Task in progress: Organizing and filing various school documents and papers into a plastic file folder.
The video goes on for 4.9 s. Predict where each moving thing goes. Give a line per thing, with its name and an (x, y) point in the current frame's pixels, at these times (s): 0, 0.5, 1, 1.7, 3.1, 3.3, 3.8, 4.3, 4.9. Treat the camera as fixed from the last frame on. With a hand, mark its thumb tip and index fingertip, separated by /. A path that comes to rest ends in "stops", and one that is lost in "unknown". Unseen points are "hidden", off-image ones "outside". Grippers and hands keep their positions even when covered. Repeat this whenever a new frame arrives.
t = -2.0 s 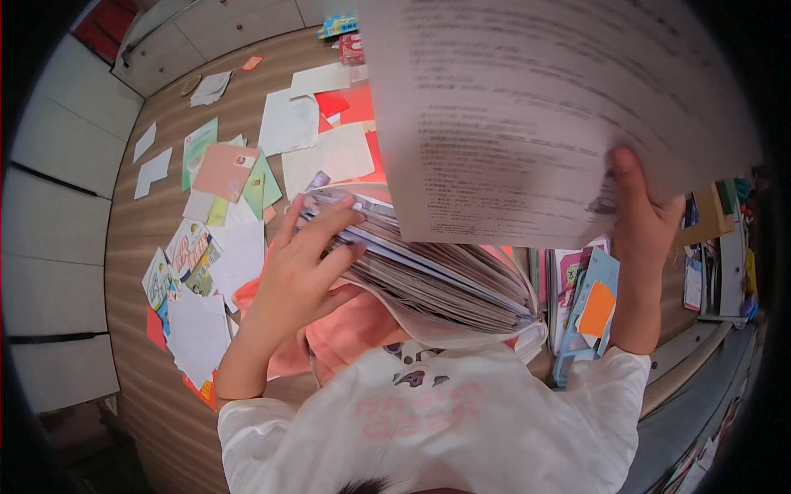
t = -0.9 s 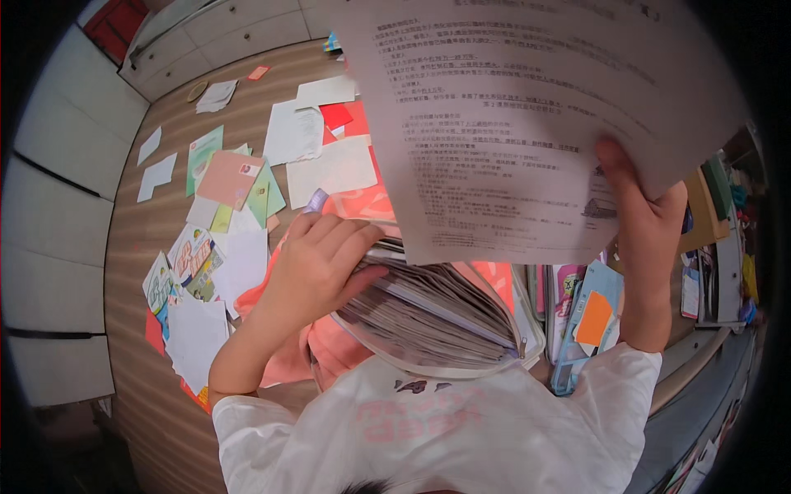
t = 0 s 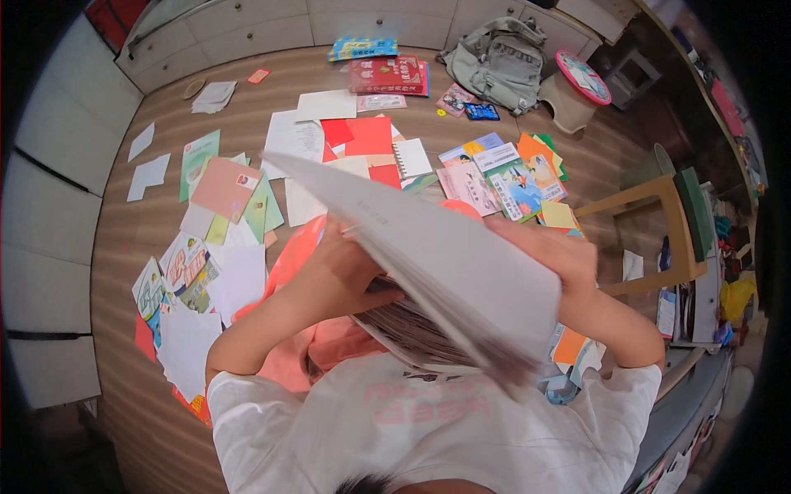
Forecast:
printed study sheets with dense text: (445, 259) (399, 273) (438, 269) (384, 259) (368, 275) (367, 279) hidden hidden hidden
clear plastic file folder with purple trim: (408, 327) (497, 340) (423, 313) (402, 313) (412, 337) (410, 348) (397, 340) (385, 370) (387, 356)
left hand: (399, 290)/(407, 255) (376, 269)/(388, 228) (359, 267)/(352, 247) (322, 276)/(324, 265) (380, 318)/(371, 310) (381, 307)/(363, 305) (405, 295)/(385, 290) (389, 330)/(388, 314) (388, 312)/(388, 297)
right hand: (508, 270)/(496, 225) (466, 264)/(445, 226) (507, 272)/(479, 245) (419, 273)/(410, 268) (420, 298)/(405, 286) (411, 300)/(393, 286) (418, 294)/(404, 289) (401, 326)/(393, 316) (411, 317)/(402, 305)

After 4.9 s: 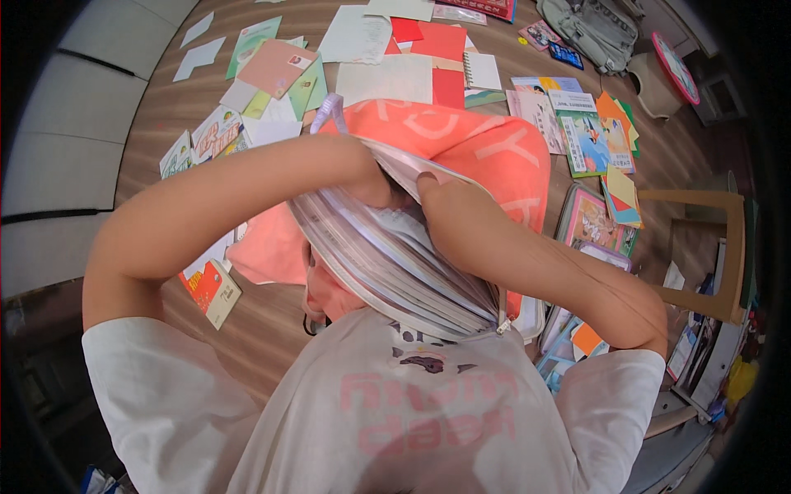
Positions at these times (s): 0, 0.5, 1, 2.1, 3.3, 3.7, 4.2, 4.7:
clear plastic file folder with purple trim: (398, 253) (405, 228) (415, 216) (364, 30) (361, 127) (365, 69) (436, 84) (434, 70)
stack of creased white worksheets: outside outside outside outside outside (294, 2) (349, 12) (336, 109)
left hand: (413, 199)/(418, 187) (327, 123)/(334, 81) (336, 97)/(352, 114) outside/(296, 1) outside (295, 17)/(295, 15) (340, 25)/(340, 33) (312, 124)/(329, 126)
right hand: (439, 210)/(432, 195) (458, 211)/(443, 185) (437, 209)/(420, 167) (403, 64)/(405, 1) (399, 118)/(375, 94) (385, 54)/(372, 45) (482, 78)/(473, 64) (394, 145)/(383, 62)

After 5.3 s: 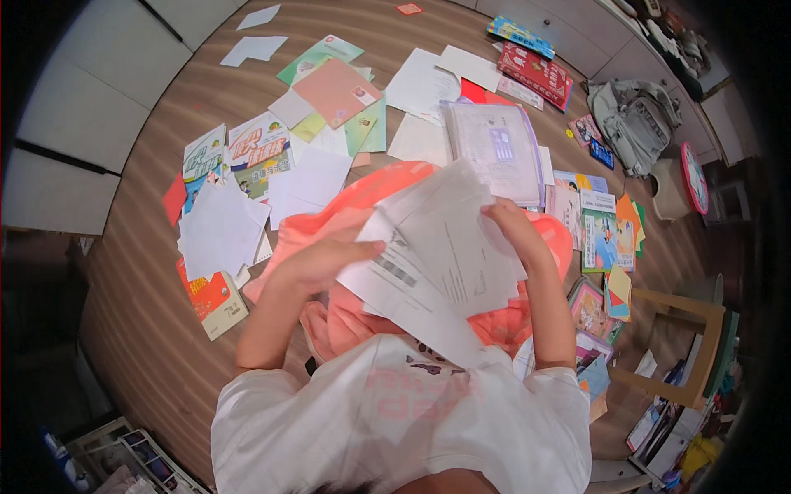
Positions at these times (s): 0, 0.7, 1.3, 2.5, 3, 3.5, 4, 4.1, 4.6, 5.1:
stack of creased white worksheets: (433, 257) (431, 259) (436, 258) (451, 256) (399, 196) (372, 194) (391, 198) (392, 198) (393, 196) (408, 215)
left hand: (382, 240)/(396, 232) (451, 234)/(417, 196) (396, 217)/(398, 216) (415, 269)/(396, 213) (361, 217)/(358, 203) (346, 224)/(273, 194) (356, 209)/(353, 158) (360, 209)/(356, 158) (347, 224)/(292, 207) (367, 179)/(369, 175)
right hand: (482, 210)/(475, 203) (447, 229)/(444, 221) (483, 226)/(473, 226) (454, 238)/(448, 203) (434, 190)/(426, 159) (408, 198)/(363, 157) (424, 179)/(407, 159) (423, 179)/(412, 165) (419, 166)/(401, 149) (459, 211)/(449, 196)

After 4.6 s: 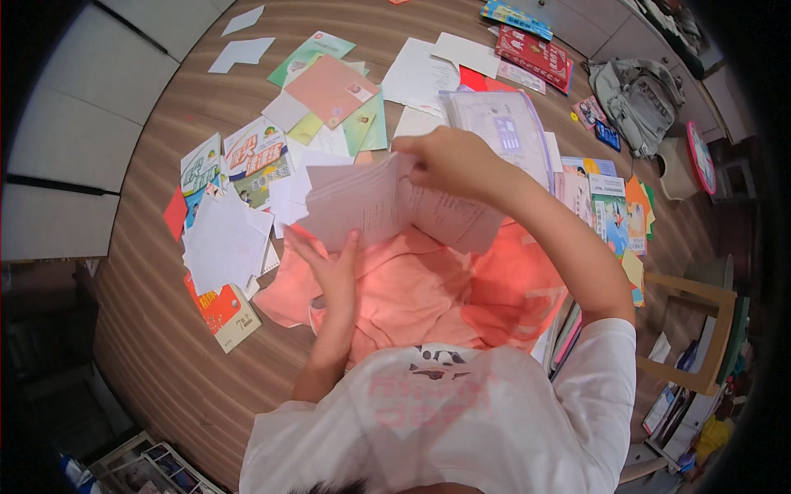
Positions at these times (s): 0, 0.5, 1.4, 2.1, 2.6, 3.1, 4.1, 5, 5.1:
stack of creased white worksheets: (402, 204) (418, 220) (420, 246) (424, 227) (421, 206) (438, 233) (429, 280) (416, 304) (417, 303)
left hand: (355, 234)/(296, 220) (373, 185)/(374, 178) (393, 246)/(350, 213) (363, 264)/(340, 242) (369, 231)/(362, 218) (381, 259)/(376, 230) (377, 267)/(381, 246) (351, 268)/(344, 279) (348, 267)/(341, 278)
right hand: (427, 169)/(406, 151) (470, 211)/(458, 195) (456, 225)/(459, 209) (459, 237)/(455, 228) (513, 228)/(505, 196) (489, 259)/(488, 233) (488, 273)/(483, 249) (491, 298)/(484, 302) (489, 299)/(483, 303)

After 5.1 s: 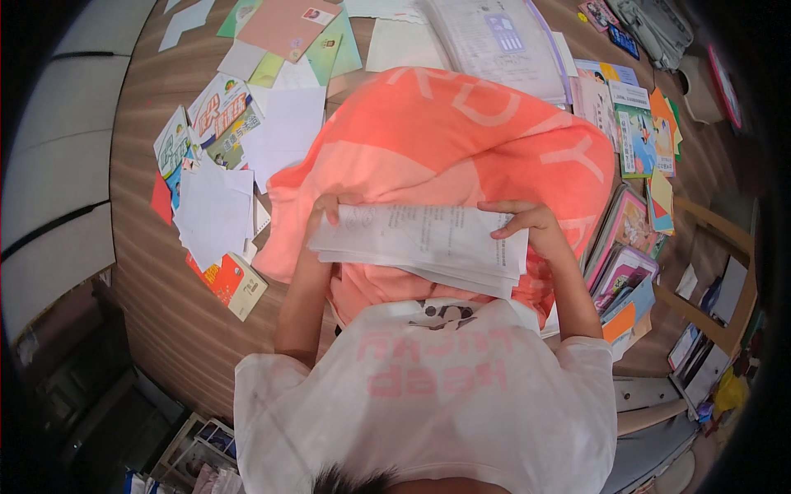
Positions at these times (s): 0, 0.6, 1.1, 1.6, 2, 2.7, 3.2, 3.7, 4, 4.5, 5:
stack of creased white worksheets: (420, 245) (435, 221) (407, 171) (477, 25) (501, 18) (506, 15) (507, 19) (516, 24) (598, 46) (620, 38) (534, 23)
left hand: (337, 212)/(332, 226) (357, 209)/(369, 177) (311, 134)/(268, 90) (398, 28)/(399, 17) (457, 24)/(457, 16) (530, 3)/outside outside (489, 7)/(496, 2) (524, 48)/(529, 39) (489, 51)/(489, 10) (480, 37)/(475, 19)
right hand: (506, 233)/(498, 239) (513, 204)/(496, 184) (495, 192)/(477, 165) (556, 59)/(550, 43) (547, 57)/(549, 51) (549, 58)/(549, 46) (539, 57)/(539, 31) (579, 28)/(563, 7) (629, 15)/(617, 11) (638, 19)/(608, 10) outside

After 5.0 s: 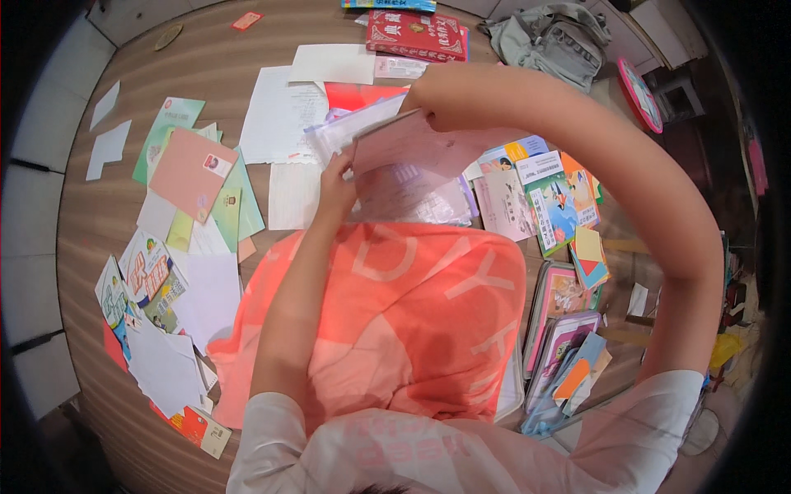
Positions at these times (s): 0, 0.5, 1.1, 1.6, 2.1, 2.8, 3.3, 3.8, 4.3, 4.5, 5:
stack of creased white worksheets: (426, 151) (428, 152) (410, 124) (422, 156) (424, 151) (428, 160) (433, 161) (435, 168) (425, 171) (432, 170) (410, 130)
left hand: (375, 172)/(368, 150) (390, 173)/(387, 163) (366, 154)/(353, 130) (372, 169)/(368, 148) (434, 156)/(425, 105) (428, 140)/(452, 112) (431, 137)/(458, 106) (438, 137)/(474, 113) (422, 132)/(465, 119) (431, 133)/(481, 124) (466, 175)/(505, 147)
right hand: (440, 116)/(416, 117) (444, 120)/(434, 112) (484, 112)/(481, 108) (472, 181)/(472, 170) (469, 182)/(468, 172) (470, 181)/(469, 166) (478, 185)/(511, 163) (476, 175)/(503, 153) (454, 187)/(456, 162) (461, 178)/(457, 162) (458, 175)/(461, 154)

